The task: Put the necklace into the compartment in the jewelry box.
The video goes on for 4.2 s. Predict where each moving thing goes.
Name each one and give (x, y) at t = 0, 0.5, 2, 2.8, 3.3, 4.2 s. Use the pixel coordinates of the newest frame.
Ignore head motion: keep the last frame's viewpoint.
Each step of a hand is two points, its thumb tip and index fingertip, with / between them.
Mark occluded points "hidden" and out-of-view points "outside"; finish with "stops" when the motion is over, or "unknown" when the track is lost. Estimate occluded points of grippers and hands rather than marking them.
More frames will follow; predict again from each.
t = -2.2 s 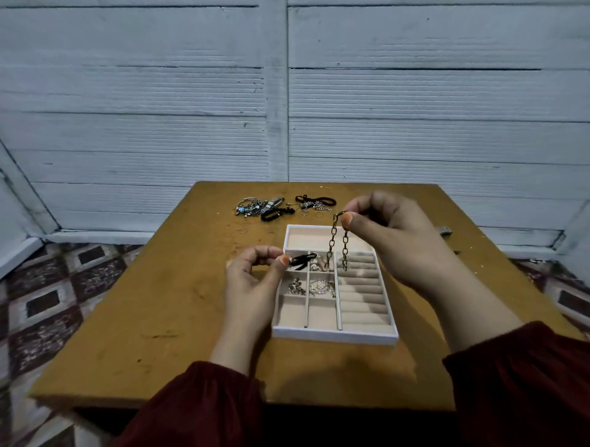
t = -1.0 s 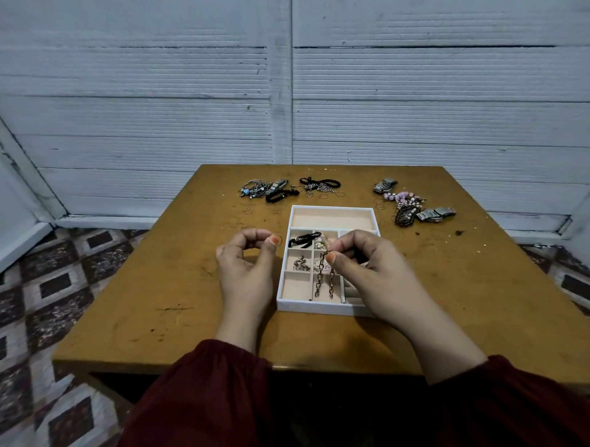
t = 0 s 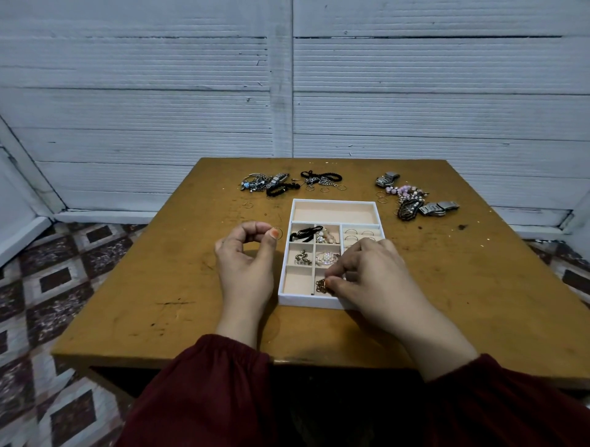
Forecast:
thin metal ring: hidden (308, 234) (361, 251) (360, 250) (354, 250) hidden
left hand: (273, 228)/(271, 228) (305, 235)/(303, 231) (359, 242)/(361, 239) (358, 242)/(358, 240) (323, 201)/(329, 196) (221, 173)/(227, 168)
right hand: (325, 273)/(322, 271) (397, 244)/(393, 222) (391, 248)/(393, 225) (393, 249)/(393, 226) (366, 187)/(353, 185) (266, 176)/(263, 176)

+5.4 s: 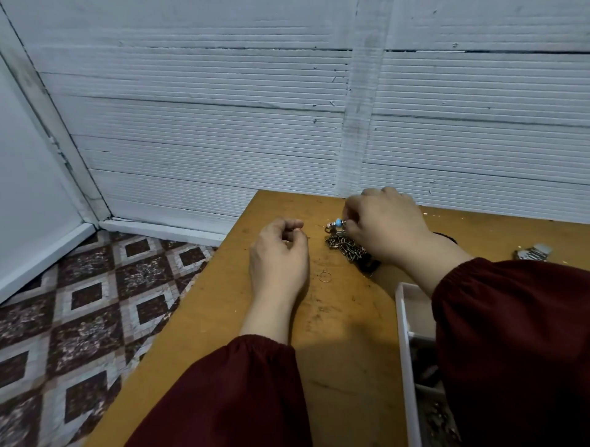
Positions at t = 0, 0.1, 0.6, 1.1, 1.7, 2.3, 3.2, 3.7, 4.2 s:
silver bangle with blue charm: (339, 227) (341, 222) (346, 221) (344, 227) (350, 259) (351, 263) (522, 256) (585, 312) (539, 323)
thin metal ring: (324, 276) (324, 276) hidden hidden (319, 258) (320, 256) (419, 280) (449, 280) (433, 282)
left hand: (295, 227)/(305, 220) (296, 228)/(305, 221) (331, 264)/(332, 257) (329, 276)/(325, 270) (311, 264)/(318, 259) (314, 255)/(316, 251) (411, 278)/(415, 275) (443, 279)/(448, 273) (429, 282)/(429, 277)
right hand: (344, 212)/(344, 213) (346, 202)/(346, 203) (357, 198)/(354, 200) (357, 206)/(353, 207) (352, 234)/(347, 238) (366, 255)/(357, 235) (548, 252)/(553, 240) outside (559, 292)/(557, 296)

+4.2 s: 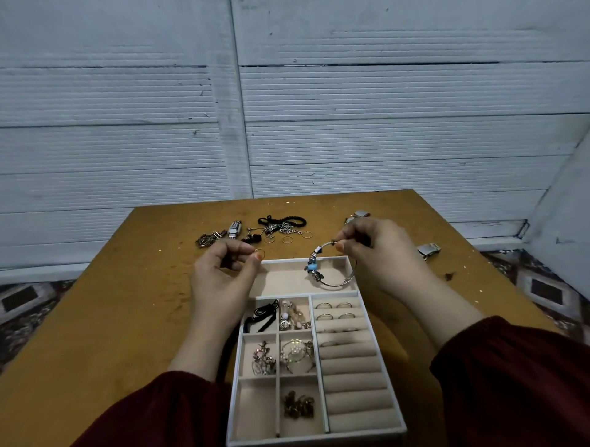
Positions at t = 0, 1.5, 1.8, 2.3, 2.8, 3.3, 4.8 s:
silver bangle with blue charm: (330, 265) (321, 278) (312, 282) (318, 277) (316, 276) (319, 277) hidden
right hand: (338, 241)/(334, 244) (338, 262)/(334, 260) (312, 273)/(289, 272) (317, 260)/(308, 263) (328, 271)/(336, 271) (335, 273)/(337, 259) (301, 285)/(301, 276)

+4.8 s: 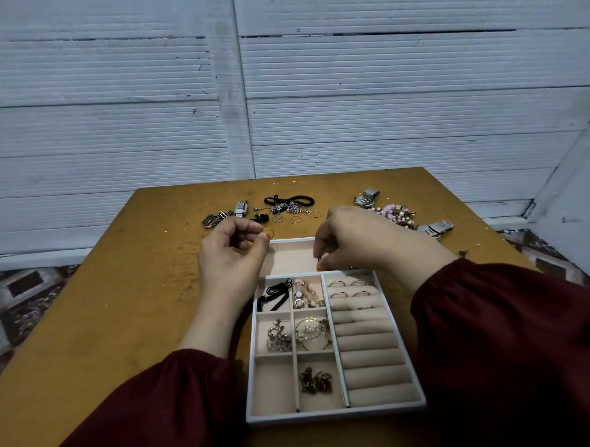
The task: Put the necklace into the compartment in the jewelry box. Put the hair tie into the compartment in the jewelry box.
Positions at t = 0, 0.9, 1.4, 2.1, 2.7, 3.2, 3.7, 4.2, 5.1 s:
black beaded bracelet: (259, 218) (259, 218) (259, 218) (259, 218) (259, 218) (259, 218) (259, 218) (259, 218) (245, 231)
thin metal ring: (268, 233) (319, 257) (374, 302) hidden hidden hidden (368, 316) hidden hidden
left hand: (265, 233)/(262, 229) (319, 258)/(317, 256) (379, 301)/(377, 303) (372, 308)/(377, 305) (374, 311)/(380, 304) (359, 304)/(370, 300) (330, 272)/(350, 272) (236, 210)/(242, 200) (192, 208)/(194, 199)
right hand: (313, 264)/(313, 254) (389, 270)/(380, 252) (394, 304)/(385, 266) (395, 305)/(386, 267) (395, 305)/(386, 267) (394, 305)/(387, 266) (412, 278)/(397, 276) (288, 204)/(278, 203) (251, 217)/(248, 212)

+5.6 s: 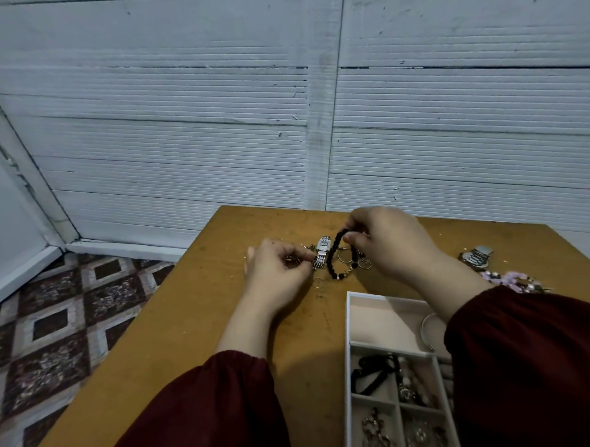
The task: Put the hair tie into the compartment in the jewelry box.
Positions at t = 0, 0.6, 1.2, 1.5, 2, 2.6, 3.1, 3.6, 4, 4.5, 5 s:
black beaded bracelet: (342, 254) (342, 240) (336, 250) (347, 253) (390, 274) outside outside outside outside outside outside
thin metal ring: (319, 283) (321, 281) (323, 283) (323, 265) (335, 274) (343, 403) (323, 390) stops
left hand: (311, 260)/(314, 253) (325, 277)/(319, 273) (325, 279)/(324, 278) (322, 270)/(316, 261) (333, 282)/(327, 274) (338, 396)/(336, 412) (316, 388)/(311, 388) (318, 386)/(313, 389) (316, 386)/(313, 391) (317, 386)/(313, 398) (317, 386)/(315, 393)
right hand: (343, 229)/(340, 227) (341, 220)/(338, 219) (338, 227)/(335, 228) (350, 231)/(347, 232) (399, 241)/(392, 241) (471, 423)/(463, 423) outside outside outside/(375, 443) outside/(354, 412) outside/(359, 438)

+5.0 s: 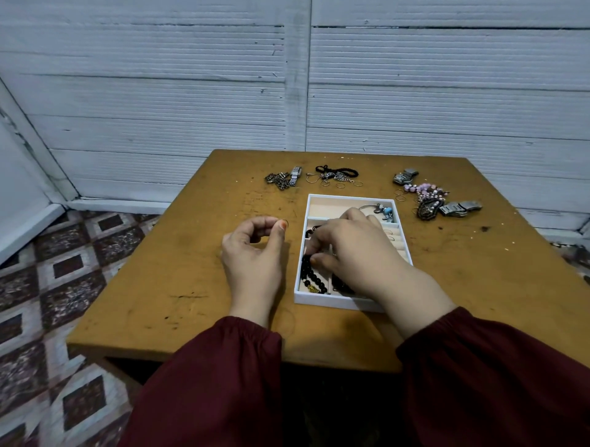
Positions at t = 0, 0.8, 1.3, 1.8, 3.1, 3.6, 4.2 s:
thin metal ring: (285, 222) (284, 223) (285, 223) (320, 230) (378, 259) stops
left hand: (281, 220)/(279, 221) (281, 220)/(279, 221) (282, 220)/(280, 221) (319, 226)/(314, 225) (375, 253)/(375, 250) (370, 262)/(375, 257) (358, 232)/(371, 229)
right hand: (306, 249)/(304, 246) (306, 276)/(304, 275) (306, 256)/(308, 259) (419, 242)/(414, 239) (413, 258)/(415, 232) stops

